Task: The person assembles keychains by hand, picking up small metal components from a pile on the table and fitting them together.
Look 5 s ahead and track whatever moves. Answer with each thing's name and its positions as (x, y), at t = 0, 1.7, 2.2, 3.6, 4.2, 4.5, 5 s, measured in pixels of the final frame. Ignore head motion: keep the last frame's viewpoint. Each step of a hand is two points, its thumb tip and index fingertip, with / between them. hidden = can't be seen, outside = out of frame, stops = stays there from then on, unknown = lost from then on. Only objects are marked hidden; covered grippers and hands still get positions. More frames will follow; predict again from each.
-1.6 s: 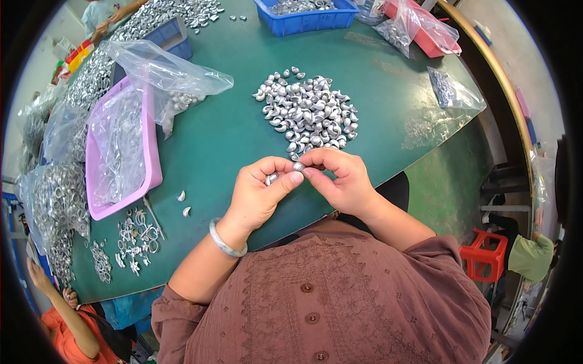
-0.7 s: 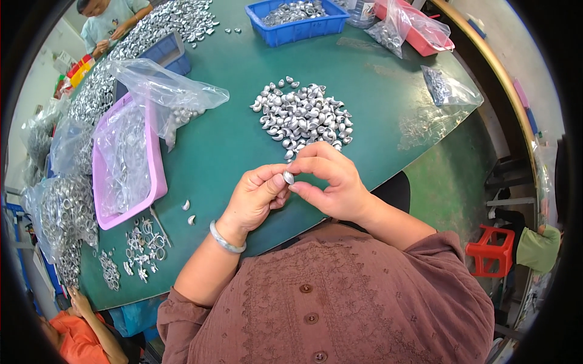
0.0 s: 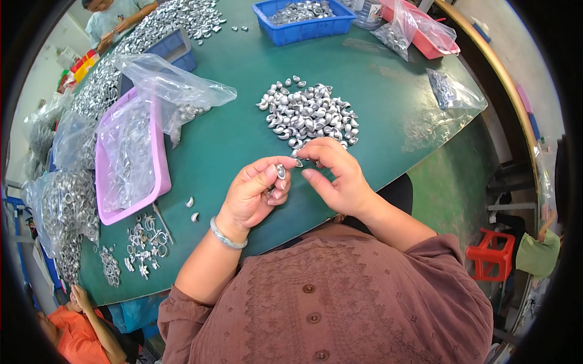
left hand: (272, 167)/(291, 163) (287, 171)/(297, 171) (287, 168)/(293, 158) (291, 174)/(297, 163) (291, 172)/(297, 163) (292, 172)/(298, 163) (290, 167)/(298, 162)
right hand: (308, 174)/(304, 156) (307, 174)/(306, 168) (305, 167)/(297, 168) (302, 173)/(299, 170) (302, 174)/(300, 171) (303, 174)/(302, 169) (303, 170)/(296, 166)

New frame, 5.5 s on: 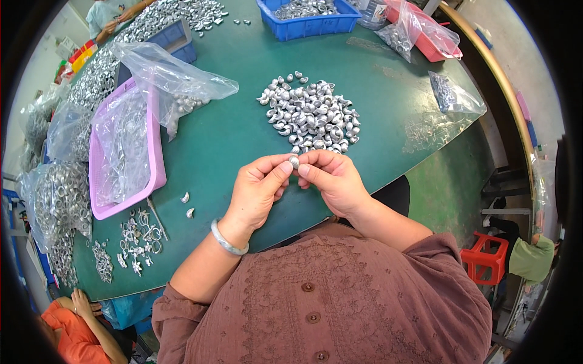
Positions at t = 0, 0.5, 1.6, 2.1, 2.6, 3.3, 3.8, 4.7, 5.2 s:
handful of silver metal pieces: hidden hidden (246, 157) (240, 158) (261, 178) (262, 180) (260, 177) hidden hidden
left hand: (290, 163)/(297, 159) (293, 168)/(297, 160) (239, 137)/(250, 134) (234, 137)/(243, 130) (265, 150)/(271, 156) (269, 149)/(278, 146) (263, 146)/(274, 145) (265, 146)/(273, 153) (266, 146)/(275, 147)
right hand: (303, 167)/(296, 162) (305, 166)/(298, 164) (315, 14)/(316, 14) (304, 153)/(299, 148) (280, 154)/(277, 147) (282, 154)/(280, 147) (284, 151)/(276, 149) unknown

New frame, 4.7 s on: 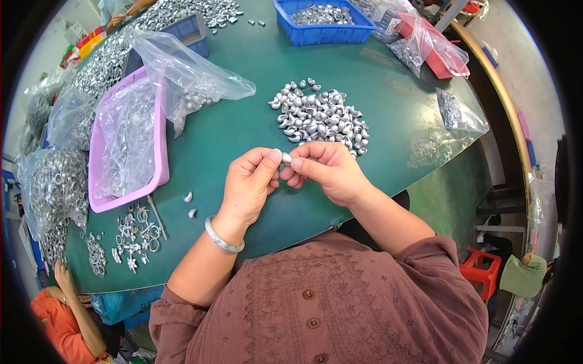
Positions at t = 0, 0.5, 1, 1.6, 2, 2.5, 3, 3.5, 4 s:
silver teardrop metal piece: (286, 157) (286, 159) (286, 159) (298, 119) hidden hidden hidden hidden hidden
left hand: (276, 151)/(283, 159) (277, 152)/(286, 153) (278, 154)/(285, 154) (272, 152)/(284, 153) (269, 151)/(281, 147) (266, 150)/(275, 148) (276, 154)/(284, 165) (277, 155)/(285, 165) (275, 156)/(287, 160)

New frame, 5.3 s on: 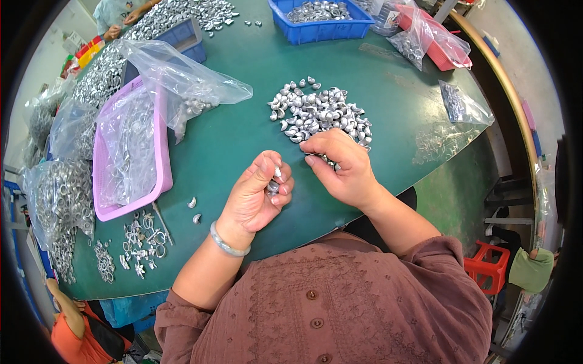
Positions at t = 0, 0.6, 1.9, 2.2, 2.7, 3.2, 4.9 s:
silver teardrop metal piece: hidden hidden (280, 156) (282, 157) (288, 158) (295, 164) hidden
left hand: (262, 156)/(279, 163) (263, 153)/(277, 160) (267, 154)/(281, 163) (271, 154)/(285, 166) (282, 162)/(289, 158) (292, 173)/(292, 160) (174, 47)/(177, 42)
right hand: (313, 157)/(310, 146) (291, 138)/(294, 131) (290, 156)/(295, 155) (293, 157)/(297, 157) (297, 164)/(295, 153) (303, 168)/(303, 158) unknown

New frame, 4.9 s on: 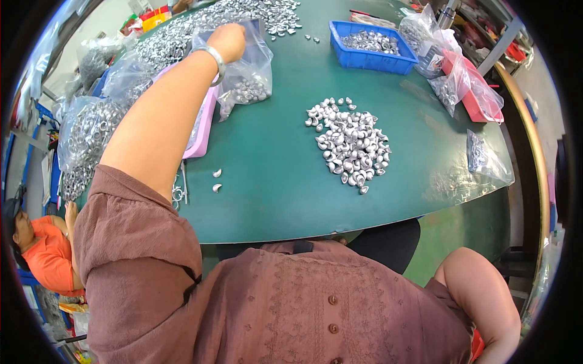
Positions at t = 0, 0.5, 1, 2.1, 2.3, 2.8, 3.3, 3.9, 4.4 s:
left hand: (239, 40)/(242, 37) (230, 80)/(237, 62) (250, 39)/(254, 29) (325, 188)/(329, 178) (325, 180)/(330, 180) (318, 169)/(327, 185) (315, 178)/(327, 177) (313, 170)/(322, 177) (322, 180)/(325, 187)

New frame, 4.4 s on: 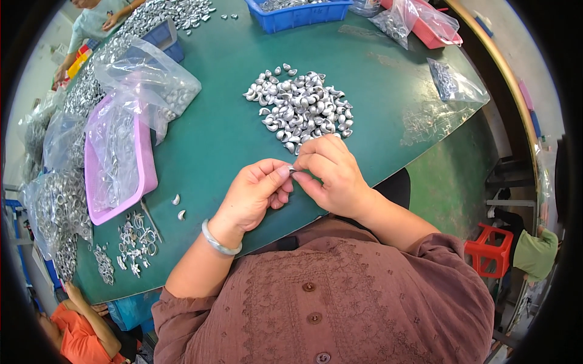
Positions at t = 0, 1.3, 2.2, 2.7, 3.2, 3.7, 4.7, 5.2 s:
silver teardrop metal piece: hidden hidden (292, 160) (285, 171) (289, 165) (285, 166) (281, 171) (279, 171)
left hand: (283, 166)/(291, 172) (276, 165)/(291, 157) (268, 157)/(280, 160) (277, 163)/(285, 176) (273, 160)/(289, 173) (271, 159)/(282, 170) (271, 158)/(277, 175) (269, 160)/(274, 175)
right hand: (301, 175)/(304, 167) (308, 167)/(310, 161) (302, 160)/(303, 154) (293, 174)/(288, 167) (293, 171)/(295, 160) (292, 173)/(290, 154) (291, 171)/(285, 148) (296, 161)/(289, 143)

